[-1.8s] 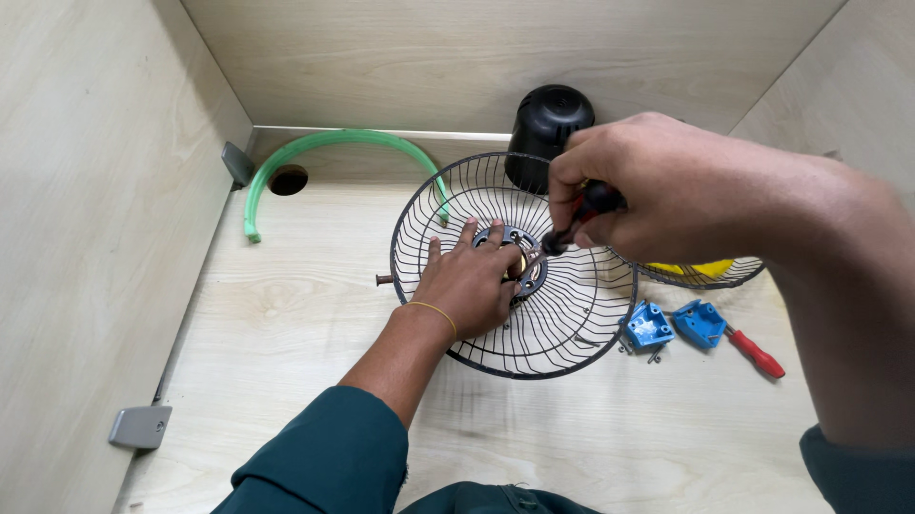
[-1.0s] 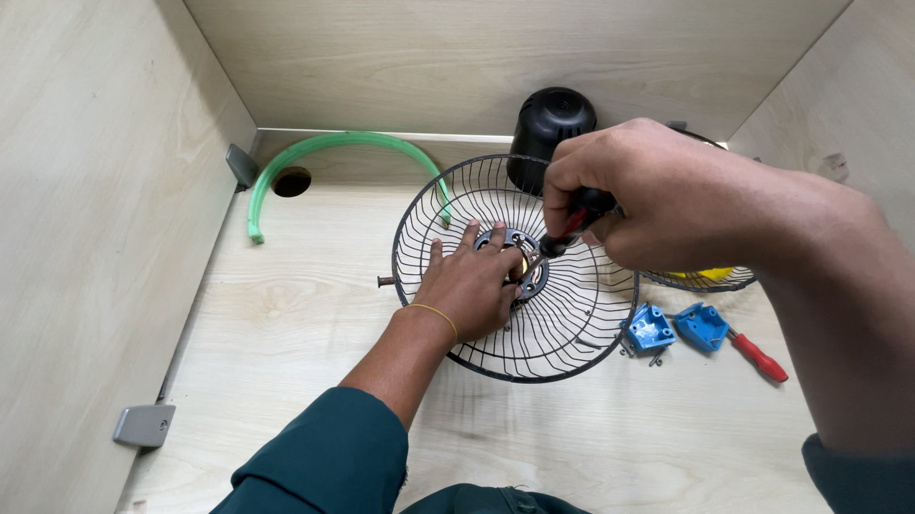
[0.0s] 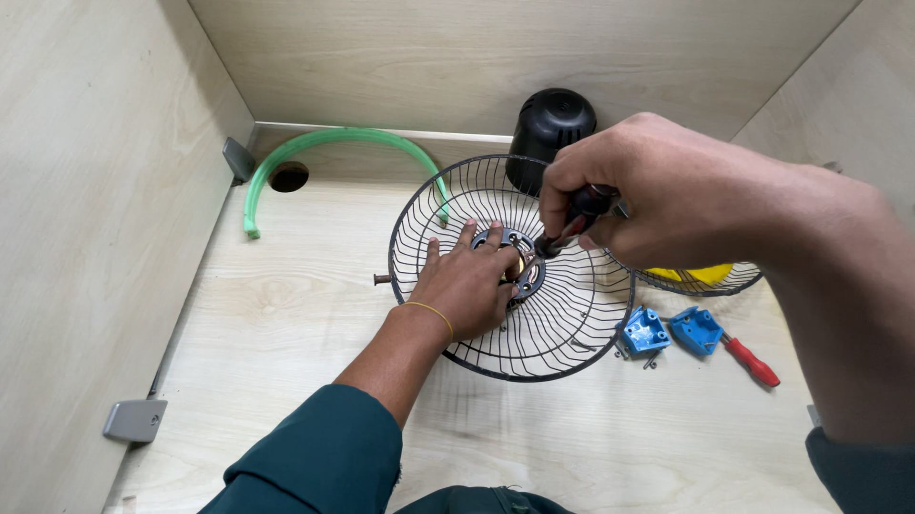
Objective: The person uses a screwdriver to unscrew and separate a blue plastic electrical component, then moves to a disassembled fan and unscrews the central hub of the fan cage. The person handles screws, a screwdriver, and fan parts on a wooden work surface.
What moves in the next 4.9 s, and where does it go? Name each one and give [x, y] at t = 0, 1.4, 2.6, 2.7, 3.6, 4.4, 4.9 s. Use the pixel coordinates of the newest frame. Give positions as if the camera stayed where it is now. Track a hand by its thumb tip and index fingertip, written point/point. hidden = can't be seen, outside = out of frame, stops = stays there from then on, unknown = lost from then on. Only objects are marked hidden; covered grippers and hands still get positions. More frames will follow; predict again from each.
right hand: [589, 230]/[545, 227] [627, 231]/[581, 195] [578, 237]/[558, 210] [574, 235]/[598, 192] [587, 229]/[560, 194] [562, 241]/[568, 218] [585, 208]/[602, 202]

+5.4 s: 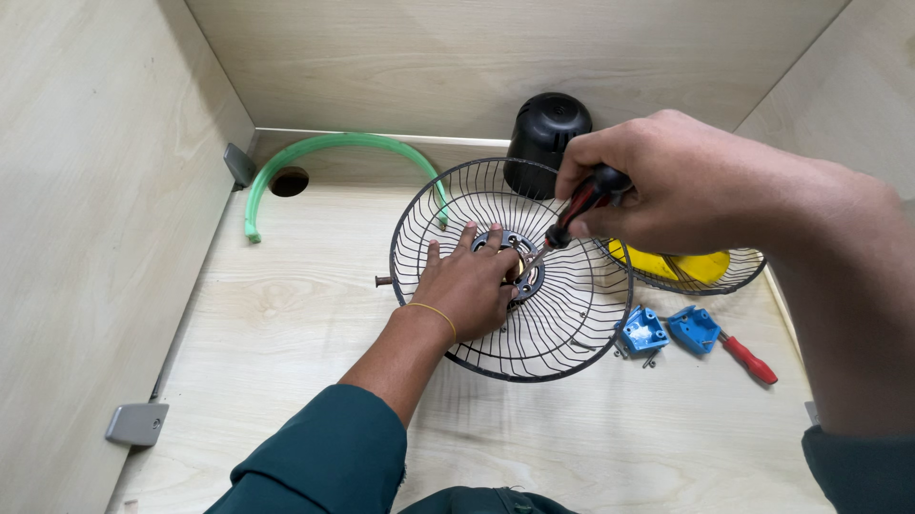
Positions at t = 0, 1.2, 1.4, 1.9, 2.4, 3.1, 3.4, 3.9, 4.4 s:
left hand: [512, 294]/[514, 277] [514, 292]/[515, 273] [512, 294]/[513, 277] [512, 294]/[519, 268] [508, 291]/[521, 267] stops

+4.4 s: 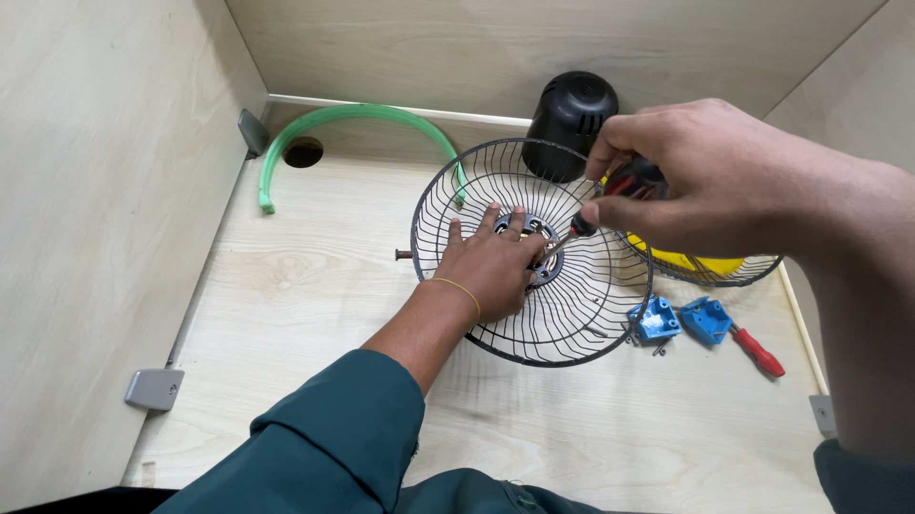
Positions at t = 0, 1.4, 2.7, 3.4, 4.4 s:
right hand: [604, 217]/[619, 188] [604, 197]/[613, 187] [588, 214]/[597, 191] [598, 210]/[574, 187] [630, 209]/[609, 181]

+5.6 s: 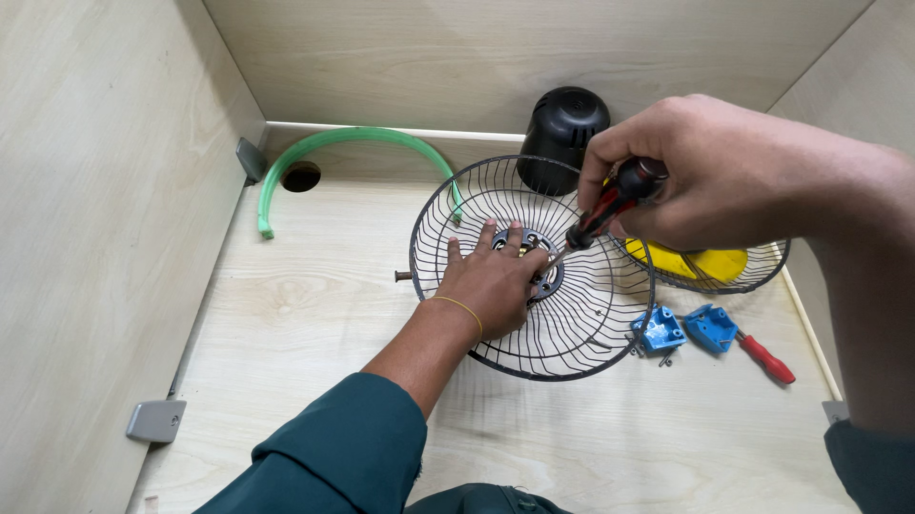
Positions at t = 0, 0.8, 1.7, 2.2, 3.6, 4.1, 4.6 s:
black and red screwdriver: [595, 221] [541, 319] [593, 443] [593, 443] [563, 428] [623, 235] [605, 212]
small metal screw: hidden hidden [635, 284] [614, 299] hidden hidden hidden
left hand: [530, 289]/[547, 267] [525, 311]/[545, 265] [536, 286]/[547, 253] [541, 288]/[545, 259] [546, 291]/[538, 270] [548, 300]/[536, 285] [550, 290]/[532, 285]
right hand: [623, 227]/[606, 210] [556, 270]/[535, 233] [643, 285]/[640, 281] [626, 295]/[623, 288] [574, 448]/[573, 406] [609, 228]/[646, 188] [593, 209]/[636, 172]

